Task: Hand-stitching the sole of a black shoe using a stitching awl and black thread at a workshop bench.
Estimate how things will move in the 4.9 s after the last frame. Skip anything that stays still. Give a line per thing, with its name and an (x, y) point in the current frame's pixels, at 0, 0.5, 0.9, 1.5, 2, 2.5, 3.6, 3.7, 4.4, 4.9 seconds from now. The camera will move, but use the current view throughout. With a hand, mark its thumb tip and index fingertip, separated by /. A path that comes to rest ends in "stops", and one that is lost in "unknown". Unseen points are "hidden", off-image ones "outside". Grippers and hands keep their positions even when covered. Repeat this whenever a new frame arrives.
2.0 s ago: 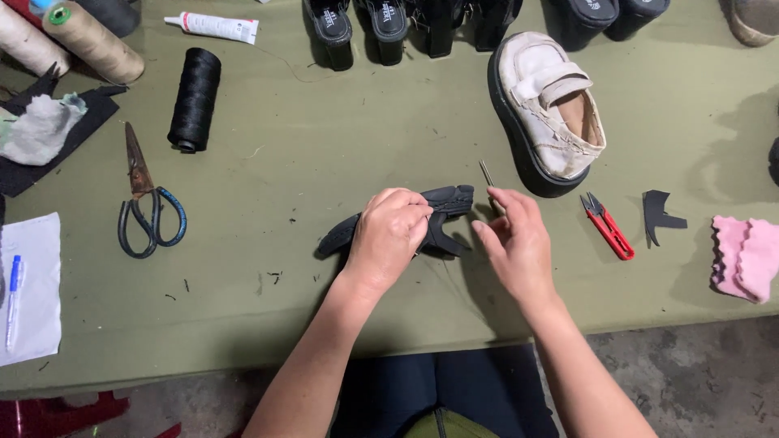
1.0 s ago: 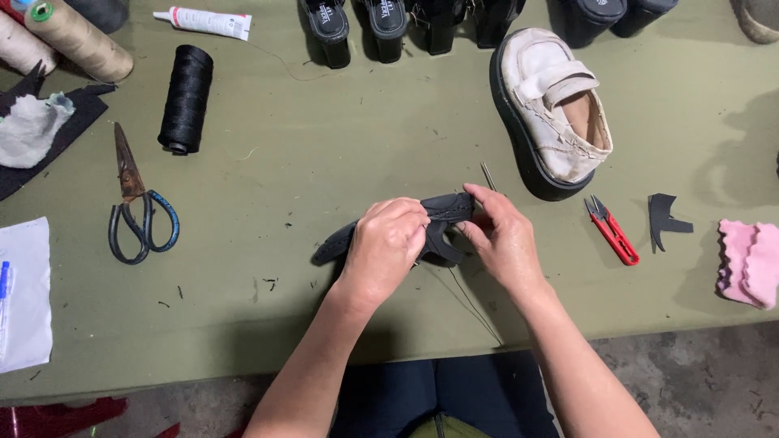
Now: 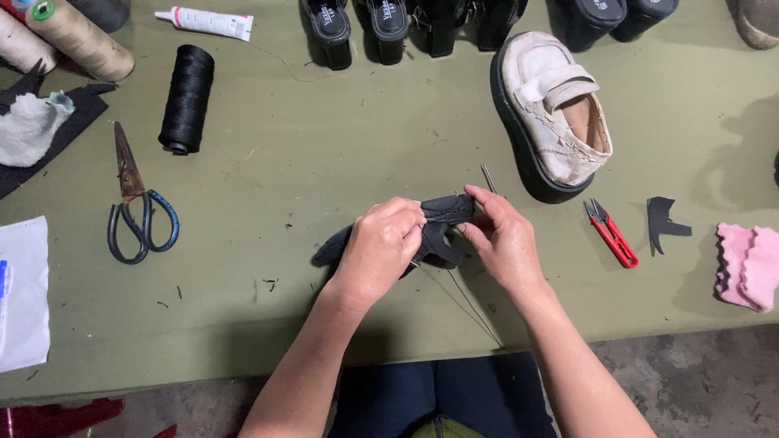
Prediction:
black shoe: (428, 232) (425, 231) (433, 224) (444, 218) (438, 226) (438, 227) (435, 222) (434, 221) (436, 219) (435, 230)
wooden-handled stitching awl: (489, 180) (489, 180) (503, 210) (488, 261) (485, 271) (480, 267) (461, 264) (457, 264) (452, 252) (456, 275)
left hand: (411, 223)/(419, 227) (410, 220)/(420, 218) (441, 230)/(435, 212) (430, 223)/(429, 231) (417, 218)/(422, 225) (420, 214)/(424, 219) (416, 208)/(418, 216) (417, 206)/(419, 216) (415, 210)/(420, 220) (420, 217)/(421, 228)
right hand: (466, 227)/(468, 187) (498, 233)/(512, 207) (498, 233)/(517, 217) (496, 298)/(482, 277) (479, 297)/(476, 268) (473, 291)/(473, 268) (461, 282)/(454, 268) (459, 279)/(450, 264) (455, 279)/(449, 266) (476, 288)/(464, 275)

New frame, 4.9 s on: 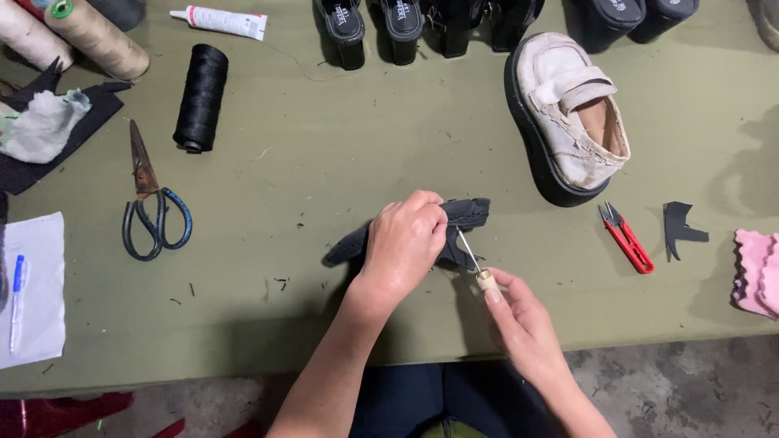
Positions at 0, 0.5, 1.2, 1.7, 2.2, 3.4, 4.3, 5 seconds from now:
wooden-handled stitching awl: (484, 280) (502, 282) (504, 274) (508, 267) (517, 264) (502, 270) (493, 279) (498, 277)
left hand: (433, 218)/(434, 229) (431, 231)/(434, 240) (429, 235)/(434, 243) (435, 230)/(435, 239) (435, 229)/(433, 238) (426, 198)/(430, 206) (434, 223)/(437, 227) (432, 216)/(432, 225)
right hand: (489, 290)/(477, 277) (507, 299)/(502, 277) (510, 292)/(508, 267) (516, 286)/(513, 258) (526, 285)/(523, 254) (507, 286)/(503, 263) (499, 294)/(493, 274) (504, 295)/(498, 272)

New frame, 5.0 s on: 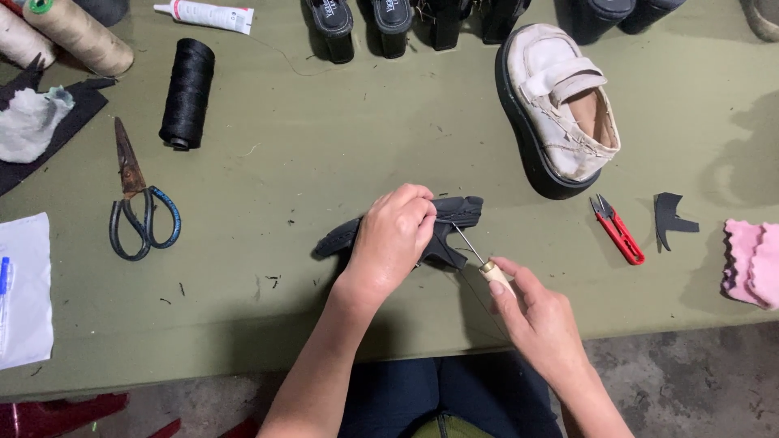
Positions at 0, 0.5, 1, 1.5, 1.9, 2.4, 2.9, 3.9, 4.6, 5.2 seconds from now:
black shoe: (436, 230) (431, 229) (441, 219) (448, 216) (442, 221) (439, 220) (446, 217) (439, 224) stops
wooden-handled stitching awl: (491, 270) (497, 271) (494, 271) (492, 270) (494, 268) (492, 269) (493, 272) (483, 277) (475, 277) (462, 272)
left hand: (424, 210)/(424, 219) (415, 204)/(429, 197) (450, 233)/(433, 228) (444, 231)/(440, 236) (430, 223)/(429, 231) (433, 227)/(430, 221) (446, 226)/(441, 230) (424, 218)/(427, 228) (426, 221)/(427, 231) (422, 212)/(426, 220)
right hand: (497, 288)/(491, 266) (503, 288)/(499, 268) (500, 289)/(496, 265) (499, 290)/(494, 266) (500, 287)/(496, 262) (499, 287)/(495, 264) (499, 289)/(495, 268) (488, 294)/(486, 267) (481, 294)/(480, 266) (464, 288)/(469, 260)

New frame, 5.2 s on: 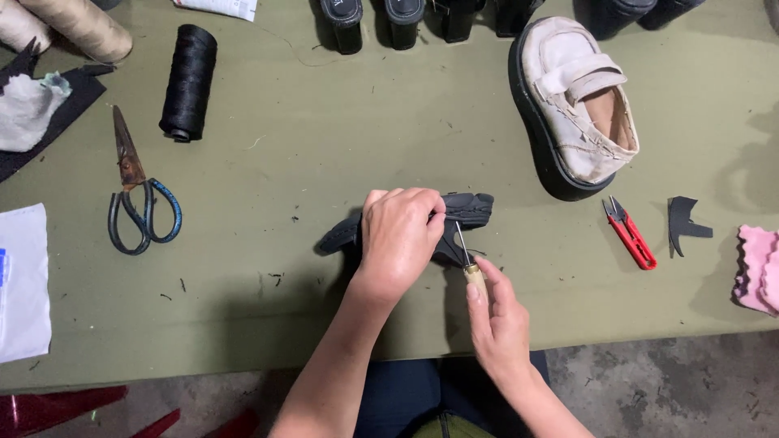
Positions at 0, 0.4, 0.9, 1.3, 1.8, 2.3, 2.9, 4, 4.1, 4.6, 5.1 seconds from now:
black shoe: (446, 226) (445, 225) (444, 220) (444, 217) (444, 217) (448, 220) (443, 218) (434, 205) stops
wooden-handled stitching awl: (472, 274) (471, 269) (467, 257) (468, 254) (466, 249) (468, 261) (471, 240) (466, 219) stops
left hand: (432, 212)/(436, 220) (431, 210)/(435, 219) (431, 204)/(433, 212) (431, 202)/(433, 211) (432, 202)/(432, 210) (438, 216)/(436, 219) (437, 202)/(433, 193) (429, 181)/(427, 186) (428, 183)/(427, 186) (428, 185)/(426, 189) (429, 187)/(427, 192)
right hand: (474, 291)/(479, 262) (470, 288)/(480, 259) (467, 276)/(478, 248) (467, 268)/(469, 242) (463, 268)/(475, 240) (469, 274)/(474, 245) (468, 255)/(479, 234) (467, 226)/(470, 213) (472, 217)/(468, 210) (459, 225)/(469, 213) (460, 228)/(472, 215)

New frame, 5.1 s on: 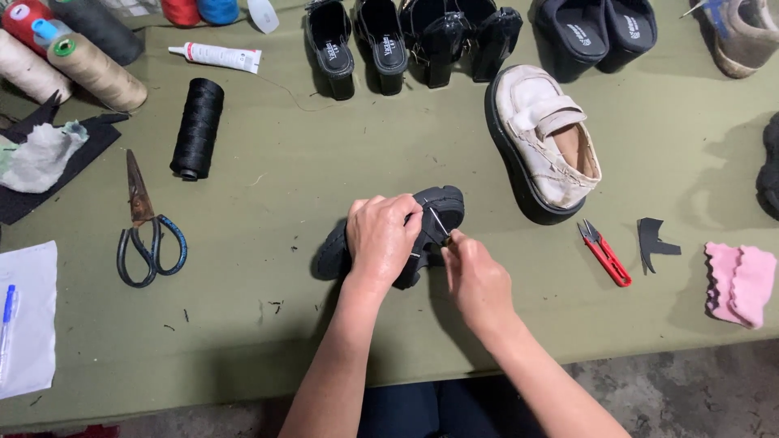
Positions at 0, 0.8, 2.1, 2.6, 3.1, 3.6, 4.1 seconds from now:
black shoe: (422, 234) (424, 235) (432, 237) (434, 240) (431, 241) (433, 243) (386, 243)
wooden-handled stitching awl: (448, 240) (452, 245) (453, 265) (450, 264) (449, 265) (450, 262) (460, 260)
left hand: (415, 215)/(414, 220) (418, 218)/(416, 224) (430, 243)/(427, 240) (411, 215)/(413, 232) (413, 209)/(416, 220) (410, 218)/(413, 229) (442, 223)/(443, 230)
right hand: (446, 252)/(456, 239) (452, 248)/(453, 236) (447, 281)/(457, 260) (445, 279)/(453, 258) (443, 279)/(453, 259) (443, 277)/(452, 257) (453, 272)/(464, 251)

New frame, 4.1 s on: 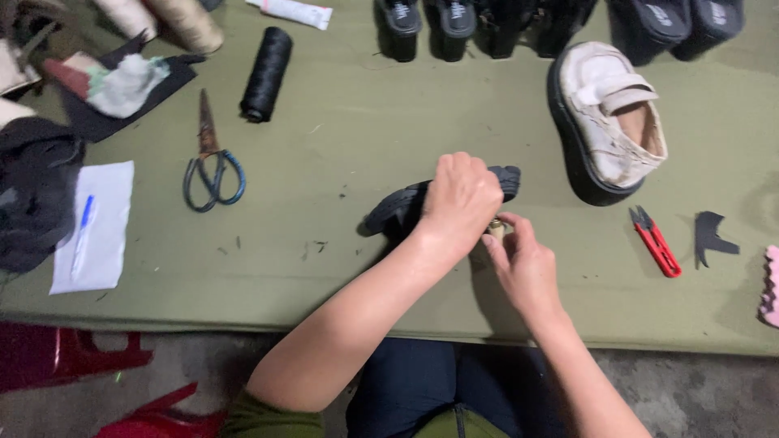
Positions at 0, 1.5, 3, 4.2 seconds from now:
black shoe: (424, 202) (458, 214) (456, 204) (449, 206)
left hand: (482, 187)/(482, 194) (443, 197)/(449, 199) (445, 193)/(452, 193) (471, 159)/(472, 172)
right hand: (487, 239)/(500, 219) (473, 246)/(484, 226) (476, 233)/(494, 219) (477, 232)/(490, 218)

